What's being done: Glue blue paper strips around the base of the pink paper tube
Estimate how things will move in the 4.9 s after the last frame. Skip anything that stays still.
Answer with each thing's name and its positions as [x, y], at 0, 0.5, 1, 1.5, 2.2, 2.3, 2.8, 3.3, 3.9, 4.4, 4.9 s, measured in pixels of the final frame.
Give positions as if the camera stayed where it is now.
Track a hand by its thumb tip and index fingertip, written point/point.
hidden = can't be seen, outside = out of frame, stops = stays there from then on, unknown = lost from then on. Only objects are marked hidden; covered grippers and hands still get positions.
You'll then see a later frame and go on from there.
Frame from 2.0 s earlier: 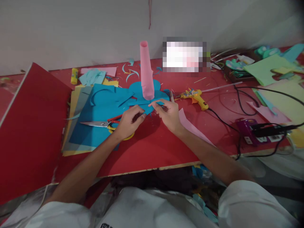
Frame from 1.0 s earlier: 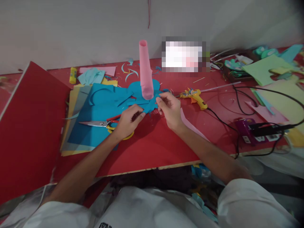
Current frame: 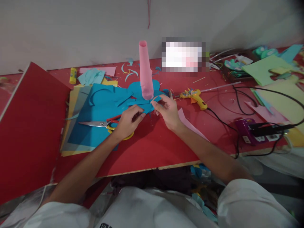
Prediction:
blue paper strip: [149, 108] [150, 105] [150, 102] [153, 105] [149, 109] [148, 109] [150, 108] [152, 105] stops
right hand: [151, 100]/[153, 104] [170, 89]/[169, 101] [146, 107]/[145, 106] [171, 88]/[164, 99] [150, 101]/[148, 107] [151, 100]/[148, 105] [154, 99]/[149, 103] [167, 91]/[165, 95] [169, 90]/[162, 103] [159, 95]/[159, 94] [159, 96]/[161, 96]

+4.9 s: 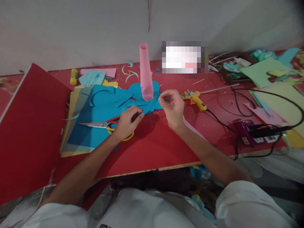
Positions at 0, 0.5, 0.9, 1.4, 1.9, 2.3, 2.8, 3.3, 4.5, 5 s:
right hand: [160, 97]/[161, 97] [164, 97]/[161, 99] [152, 101]/[153, 102] [158, 99]/[158, 101] unknown

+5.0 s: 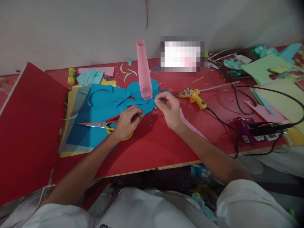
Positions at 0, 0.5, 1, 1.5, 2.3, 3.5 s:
right hand: [155, 99]/[156, 101] [168, 90]/[166, 103] [144, 106]/[146, 111] [153, 98]/[153, 103] [153, 98]/[155, 99] [158, 95]/[158, 99]

